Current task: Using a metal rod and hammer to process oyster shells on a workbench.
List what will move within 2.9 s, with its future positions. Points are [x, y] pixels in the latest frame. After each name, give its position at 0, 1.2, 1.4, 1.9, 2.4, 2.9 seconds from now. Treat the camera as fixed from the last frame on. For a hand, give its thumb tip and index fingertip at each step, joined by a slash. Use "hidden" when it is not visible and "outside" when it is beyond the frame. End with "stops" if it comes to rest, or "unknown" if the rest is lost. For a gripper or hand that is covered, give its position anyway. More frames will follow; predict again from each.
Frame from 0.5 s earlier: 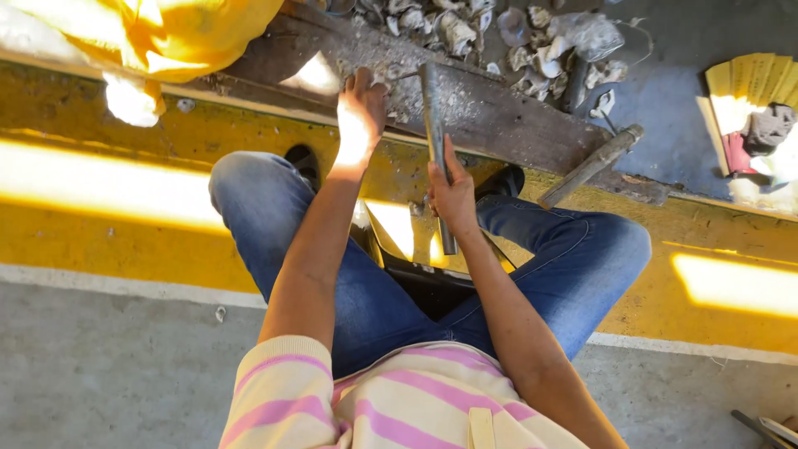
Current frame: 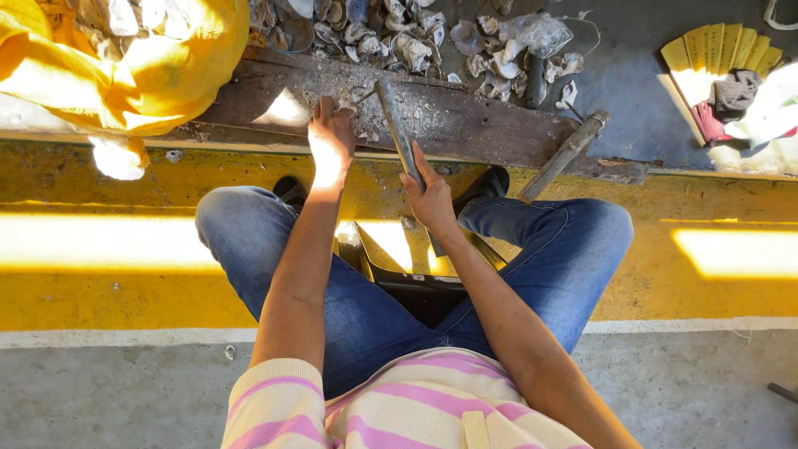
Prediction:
metal rod hammer with a spike: [408, 162] [399, 164] [397, 162] [414, 135] [439, 161] [443, 168]
oyster shell: [348, 107] [351, 103] [343, 111] [356, 91] [356, 88] hidden
left hand: [340, 112]/[347, 114] [351, 113]/[353, 116] [338, 104]/[341, 110] [352, 89]/[354, 93] [338, 88]/[342, 86] outside/[136, 2]
right hand: [403, 175]/[416, 141] [392, 178]/[407, 143] [392, 178]/[402, 141] [415, 170]/[429, 132] [432, 165]/[444, 140] [433, 169]/[450, 145]

